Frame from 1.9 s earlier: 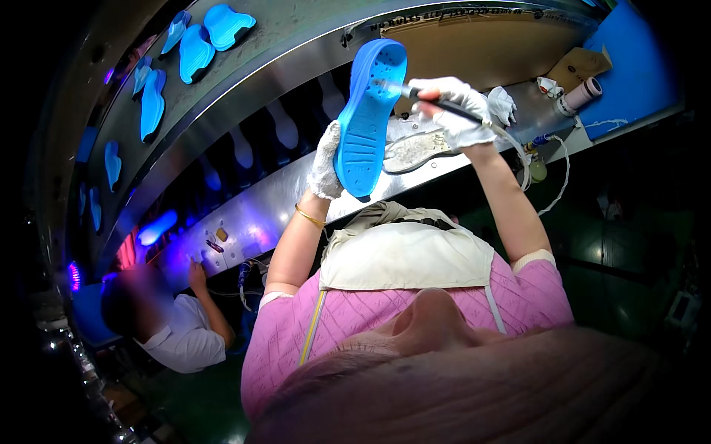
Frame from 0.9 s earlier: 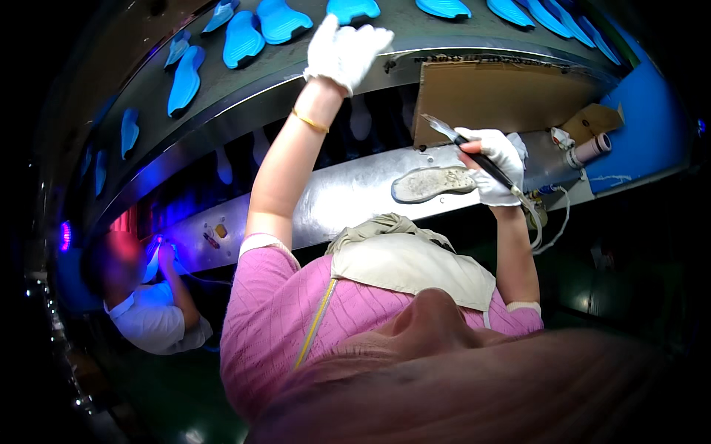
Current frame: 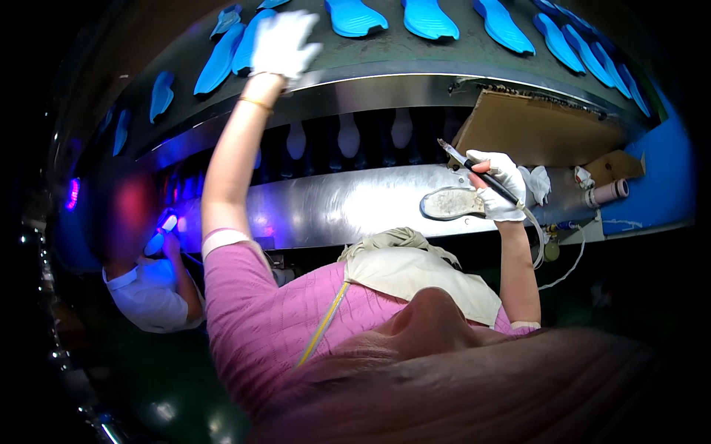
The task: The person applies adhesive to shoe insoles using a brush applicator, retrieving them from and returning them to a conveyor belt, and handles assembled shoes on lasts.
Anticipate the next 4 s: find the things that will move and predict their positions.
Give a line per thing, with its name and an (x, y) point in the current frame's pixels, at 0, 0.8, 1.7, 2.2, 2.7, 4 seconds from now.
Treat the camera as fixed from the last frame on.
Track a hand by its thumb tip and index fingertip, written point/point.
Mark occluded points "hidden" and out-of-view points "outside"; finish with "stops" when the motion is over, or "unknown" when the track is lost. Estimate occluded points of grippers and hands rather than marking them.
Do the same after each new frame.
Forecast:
black brush applicator with hose: (481, 174) (511, 200) (474, 198) (467, 231) (453, 241) (462, 222)
blue shoe sole: (354, 16) (382, 149) (439, 206) (431, 213) (413, 175) (449, 189)
left hand: (318, 42)/(312, 19) (274, 75)/(302, 84) (398, 153)/(437, 152) (388, 164)/(435, 173) (354, 161)/(433, 150) (440, 139)/(460, 151)
right hand: (469, 178)/(477, 170) (499, 198)/(506, 191) (452, 198)/(461, 189) (447, 233)/(451, 226) (435, 241)/(442, 233) (448, 236)/(450, 230)

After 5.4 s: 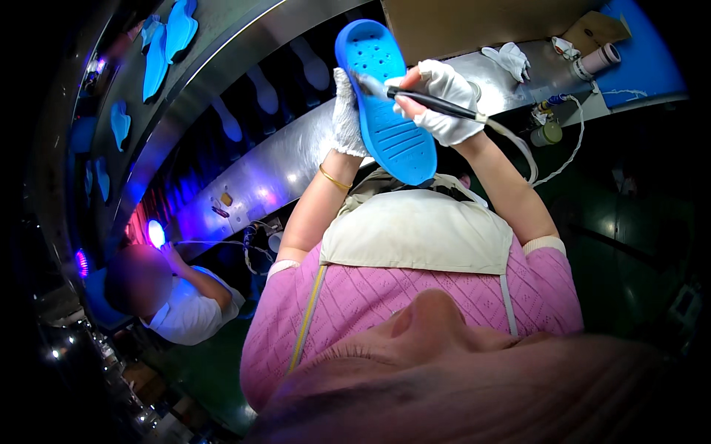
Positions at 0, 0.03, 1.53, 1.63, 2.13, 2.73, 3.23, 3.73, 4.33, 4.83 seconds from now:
black brush applicator with hose: (420, 99) (421, 97) (423, 109) (409, 126) (404, 124) (404, 130) (406, 107) (436, 95) (389, 124) (452, 10)
blue shoe sole: (383, 105) (383, 105) (342, 59) (337, 57) (329, 58) (360, 56) (396, 62) (384, 56) (363, 50) (376, 76)
left hand: (330, 72)/(386, 65) (330, 71)/(385, 64) (288, 84)/(350, 40) (287, 83)/(346, 39) (273, 76)/(340, 34) (308, 47)/(372, 43) (353, 41)/(374, 55) (335, 42)/(380, 50) (318, 60)/(374, 45) (327, 75)/(381, 69)
right hand: (400, 100)/(403, 87) (403, 99)/(406, 86) (401, 116)/(399, 108) (391, 130)/(394, 122) (390, 136)/(391, 127) (391, 136)/(389, 129) (401, 121)/(396, 117) (418, 112)/(417, 102) (372, 124)/(371, 114) (422, 13)/(424, 9)

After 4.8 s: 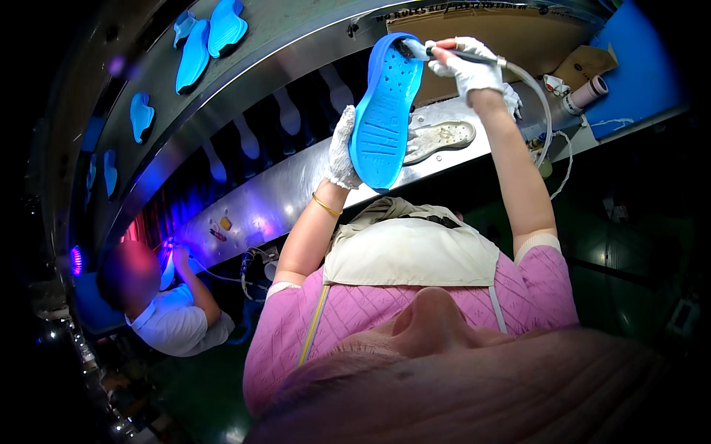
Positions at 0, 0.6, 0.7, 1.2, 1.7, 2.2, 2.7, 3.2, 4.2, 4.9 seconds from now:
black brush applicator with hose: (453, 54) (424, 132) (419, 117) (429, 107) (419, 112) (404, 116) (438, 109) (392, 98) (405, 172) (399, 156)
blue shoe sole: (386, 111) (359, 93) (365, 85) outside outside outside outside hidden hidden hidden
blue shoe sole: (227, 27) (227, 27) (227, 27) (227, 27) (227, 27) (218, 32) (274, 178) (364, 152) (363, 154) (300, 115)
blue shoe sole: (193, 57) (193, 57) (193, 57) (193, 57) (179, 73) (187, 65) stops
left hand: (344, 106)/(390, 105) (324, 92)/(365, 89) (324, 85)/(366, 80) (267, 7)/outside (195, 82)/(181, 79) (253, 41)/(248, 36) (208, 99)/(240, 117) (304, 118)/(349, 98) (326, 144)/(368, 139) (254, 145)/(321, 80)
right hand: (429, 57)/(430, 53) (413, 143)/(405, 132) (412, 136)/(404, 124) (419, 111)/(420, 106) (408, 117)/(410, 108) (398, 124)/(397, 109) (426, 111)/(429, 96) (375, 103)/(380, 90) (394, 175)/(396, 169) (388, 167)/(390, 156)

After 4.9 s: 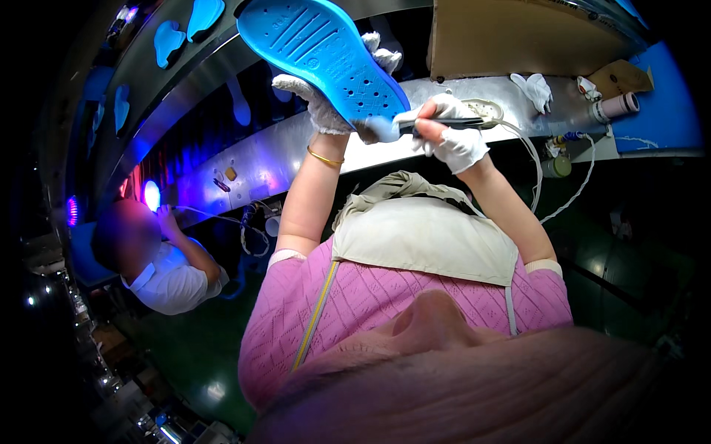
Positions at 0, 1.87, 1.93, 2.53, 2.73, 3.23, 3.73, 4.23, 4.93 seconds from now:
black brush applicator with hose: (428, 123) (460, 96) (471, 95) (440, 126) (435, 128) (454, 121) (448, 125) (433, 132) (430, 141)
blue shoe sole: (328, 62) (385, 96) (397, 96) (403, 95) (396, 87) (388, 80) (378, 62) (373, 57) (412, 68)
left hand: (270, 92)/(354, 31) (349, 72)/(390, 73) (365, 73)/(406, 75) (363, 64)/(413, 61) (353, 61)/(404, 54) (324, 63)/(396, 48) (323, 75)/(384, 43) (316, 63)/(380, 32) (370, 40)/(403, 54)
right hand: (414, 133)/(419, 122) (446, 99)/(453, 89) (455, 93)/(462, 84) (425, 121)/(433, 107) (422, 137)/(426, 122) (434, 126)/(433, 116) (422, 133)/(423, 122) (418, 140)/(420, 131) (418, 148)/(418, 142)

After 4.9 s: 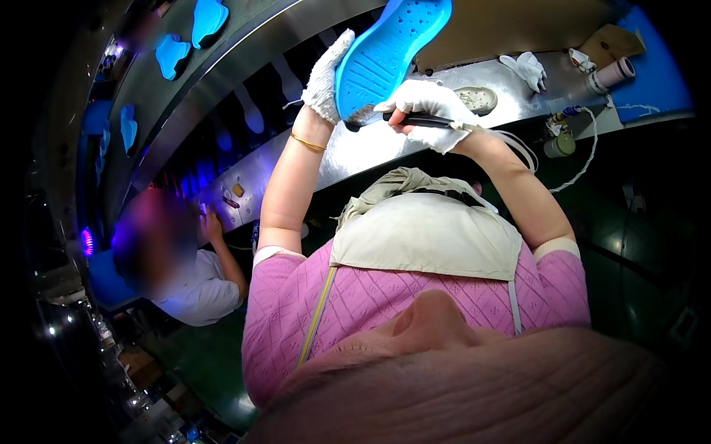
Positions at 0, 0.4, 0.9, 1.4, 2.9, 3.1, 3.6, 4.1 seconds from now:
black brush applicator with hose: (413, 119) (422, 100) (479, 41) (443, 80) (453, 47) (467, 26) (462, 50) (440, 50)
blue shoe sole: (387, 53) (404, 65) (399, 74) (385, 52) (375, 55) (345, 11) outside outside
blue shoe sole: (172, 55) (172, 55) (172, 55) (172, 55) (172, 55) (172, 55) (172, 55) (183, 35)
left hand: (343, 35)/(379, 44) (375, 41)/(390, 60) (364, 46)/(408, 61) (338, 43)/(389, 43) (331, 63)/(380, 57) (287, 8)/outside outside (222, 42)/(218, 29)
right hand: (403, 129)/(400, 121) (418, 115)/(417, 110) (456, 50)/(456, 45) (429, 98)/(428, 90) (445, 46)/(445, 43) (455, 35)/(459, 29) (446, 53)/(452, 39) (424, 60)/(428, 46)

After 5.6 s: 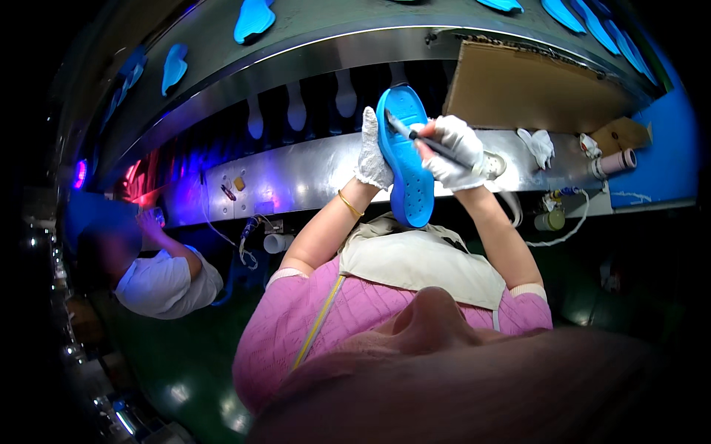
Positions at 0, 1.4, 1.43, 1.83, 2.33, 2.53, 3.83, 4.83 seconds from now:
black brush applicator with hose: (429, 143) (449, 158) (451, 158) (448, 150) (434, 149) (432, 163) (455, 145) (446, 168)
blue shoe sole: (405, 155) (364, 98) (361, 97) (356, 89) (393, 87) (407, 101) (388, 143) (408, 129)
left hand: (358, 108)/(409, 109) (307, 118)/(385, 75) (307, 118)/(386, 75) (303, 111)/(389, 69) (354, 95)/(411, 75) (395, 80)/(418, 86) (370, 106)/(405, 116) (367, 96)/(417, 96)
right hand: (418, 144)/(424, 133) (430, 164)/(433, 157) (437, 159)/(441, 152) (441, 152)/(444, 144) (434, 161)/(439, 157) (422, 174)/(422, 169) (443, 148)/(452, 137) (427, 173)/(433, 159)

